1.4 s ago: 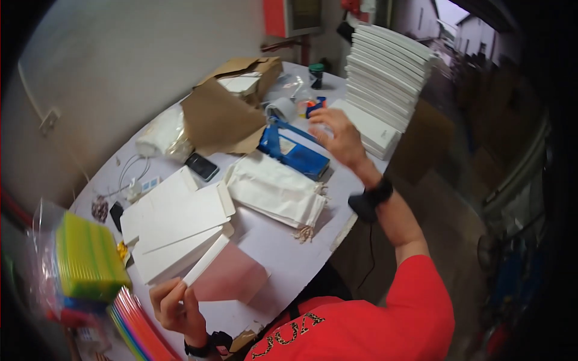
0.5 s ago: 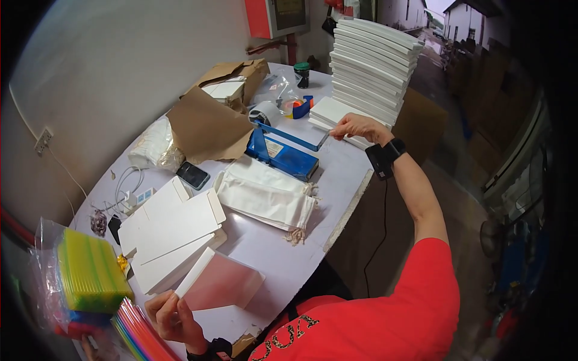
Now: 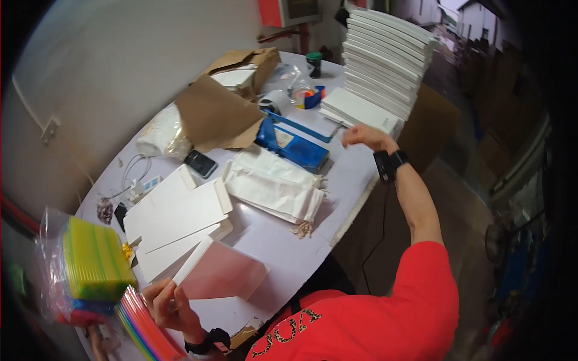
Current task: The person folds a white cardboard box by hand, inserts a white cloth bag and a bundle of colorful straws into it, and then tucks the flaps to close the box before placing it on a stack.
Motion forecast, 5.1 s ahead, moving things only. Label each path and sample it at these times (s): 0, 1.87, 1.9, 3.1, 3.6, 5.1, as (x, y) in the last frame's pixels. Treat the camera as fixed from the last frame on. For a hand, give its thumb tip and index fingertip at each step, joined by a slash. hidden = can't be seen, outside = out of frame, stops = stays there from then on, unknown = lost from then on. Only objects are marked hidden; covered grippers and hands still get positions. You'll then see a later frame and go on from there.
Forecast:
white cardboard box: (219, 271) (226, 264) (227, 264) (251, 290) (234, 248) (248, 289)
bundle of colorful straws: (146, 327) (146, 327) (146, 327) (146, 327) (146, 327) (296, 204)
white cloth drawstring bag: (273, 190) (273, 190) (273, 190) (273, 190) (273, 190) (250, 178)
left hand: (177, 284)/(172, 282) (185, 268)/(173, 265) (186, 268)/(173, 266) (227, 309)/(211, 302) (164, 314)/(152, 296) (233, 179)/(235, 174)
right hand: (345, 148)/(346, 150) (187, 247)/(190, 238) (187, 247)/(190, 238) (232, 288)/(216, 277) (232, 269)/(212, 265) (285, 187)/(292, 184)

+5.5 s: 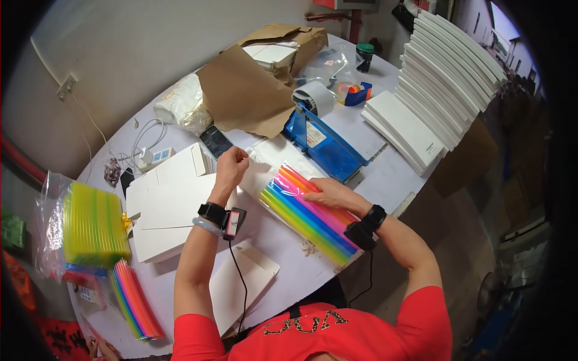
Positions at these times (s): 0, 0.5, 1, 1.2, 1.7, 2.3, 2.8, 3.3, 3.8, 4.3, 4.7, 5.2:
white cardboard box: (241, 283) (241, 283) (241, 283) (241, 283) (241, 283) (241, 283) (233, 283) (234, 287) (237, 292) (239, 294) (244, 302) (238, 300)
bundle of colorful straws: (312, 215) (308, 214) (309, 226) (304, 237) (298, 261) (304, 255) (313, 239) (318, 247) (320, 250) (331, 209) (290, 229) (237, 252)
white cloth drawstring bag: (258, 180) (254, 180) (264, 222) (254, 246) (230, 308) (237, 271) (256, 258) (267, 275) (276, 285) (244, 252) (141, 343) outside
left hand: (245, 161)/(243, 158) (269, 169)/(263, 170) (275, 191)/(274, 179) (264, 206)/(262, 189) (257, 264)/(258, 253) (246, 280)/(233, 249) (248, 307)/(230, 274) (247, 306)/(241, 283) (251, 310)/(247, 289) (233, 299)/(225, 273) (235, 314)/(226, 289) (215, 308)/(199, 284)
right hand: (301, 196)/(310, 191) (301, 197)/(308, 191) (301, 217)/(299, 206) (294, 234)/(292, 221) (267, 269)/(274, 241) (269, 252)/(292, 241) (277, 237)/(298, 227) (283, 256)/(303, 241) (283, 269)/(302, 251) (248, 272)/(257, 264) (159, 295)/(89, 310) (179, 312)/(155, 280)

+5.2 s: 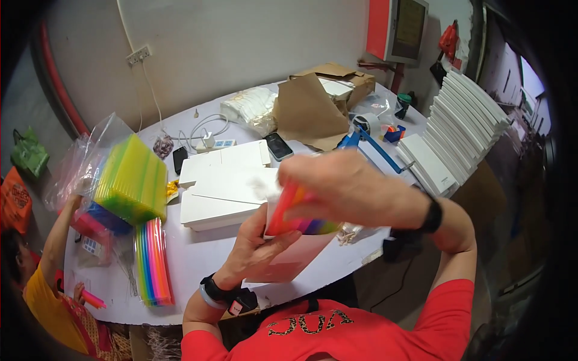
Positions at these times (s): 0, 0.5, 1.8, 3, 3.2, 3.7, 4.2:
white cardboard box: (294, 255) (261, 250) (251, 270) (243, 265) (244, 265) (248, 264) (259, 255)
bundle of colorful straws: (303, 215) (257, 219) (240, 256) hidden hidden hidden hidden
white cloth drawstring bag: (269, 191) (219, 215) (226, 242) (232, 252) (235, 249) (241, 254) hidden
left hand: (296, 235)/(294, 208) (253, 236)/(241, 206) (225, 254)/(194, 233) (226, 257)/(216, 249) (225, 256)/(214, 248) (223, 259)/(216, 257) (252, 262)/(256, 246)
right hand: (292, 210)/(289, 175) (236, 216)/(247, 206) (261, 239)/(252, 230) (261, 246)/(254, 243) (259, 240)/(258, 233) (266, 250)/(270, 242) (274, 240)/(264, 230)

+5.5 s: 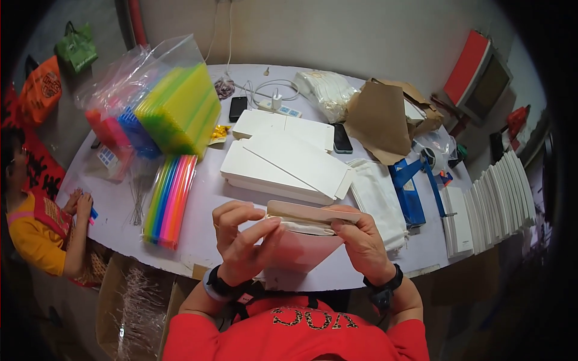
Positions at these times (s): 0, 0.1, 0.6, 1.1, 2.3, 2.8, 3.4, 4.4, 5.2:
white cardboard box: (303, 245) (304, 244) (304, 241) (309, 244) (310, 246) (327, 236) (320, 237) (323, 229) (323, 222)
left hand: (277, 225)/(276, 221) (275, 221)/(277, 216) (282, 214)/(267, 207) (277, 225)/(266, 220) (295, 241)/(290, 222) (315, 234)/(326, 222) (301, 227)/(290, 211) (304, 234)/(317, 222) (305, 209)/(308, 202)
right hand: (334, 224)/(319, 214) (335, 225)/(320, 213) (337, 225)/(323, 213) (359, 222)/(326, 217) (334, 241)/(340, 232) (344, 232)/(346, 221) (341, 231)/(340, 226) (344, 235)/(347, 220) (346, 223)/(349, 213)

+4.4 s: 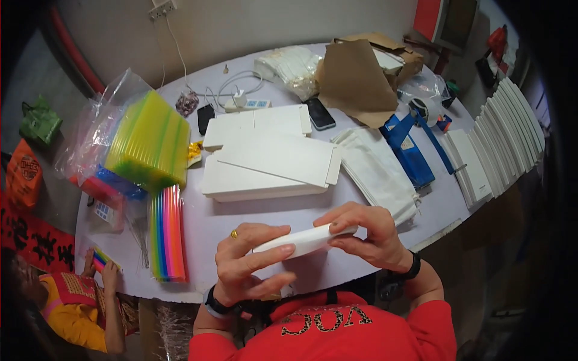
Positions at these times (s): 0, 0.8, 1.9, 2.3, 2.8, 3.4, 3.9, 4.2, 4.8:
white cardboard box: (303, 245) (301, 239) (296, 251) (321, 239) (331, 232) (328, 241) (329, 240) (328, 244) (328, 228)
left hand: (285, 254)/(291, 244) (276, 230)/(277, 222) (289, 248)/(287, 243) (295, 238)/(291, 235) (295, 221)/(295, 217) (286, 228)/(285, 226) (289, 227)/(284, 223) (288, 231)/(284, 219) (312, 225)/(308, 218)
right hand: (331, 244)/(329, 228) (330, 230)/(330, 219) (313, 248)/(311, 240) (331, 230)/(332, 217) (446, 142)/(453, 134) (449, 141)/(450, 150) (453, 166)/(454, 174) (451, 169)/(449, 176) (406, 246)/(402, 245)

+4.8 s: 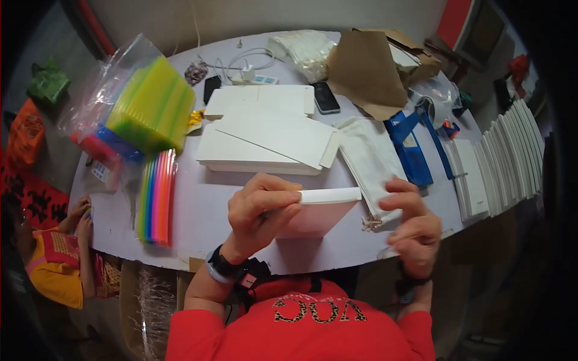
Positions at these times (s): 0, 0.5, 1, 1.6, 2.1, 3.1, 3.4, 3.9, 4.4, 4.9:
white cardboard box: (314, 212) (301, 212) (297, 221) (316, 228) (299, 209) (473, 180) (472, 174) (468, 167) (468, 160) hidden
left hand: (299, 206)/(296, 197) (295, 205)/(300, 193) (309, 223)/(304, 205) (307, 240)/(295, 214) (264, 204)/(261, 196) (355, 212)/(356, 204) (345, 214)/(344, 208) (334, 220)/(333, 215) (257, 154)/(247, 137) (290, 149)/(277, 129)
right hand: (392, 248)/(388, 245) (310, 229)/(307, 222) (312, 219)/(314, 209) (357, 200)/(415, 150) (343, 224)/(373, 170) (490, 205)/(483, 206) (467, 203)/(483, 193) (460, 201)/(471, 185) (465, 189)/(467, 176) (347, 146)/(351, 134)

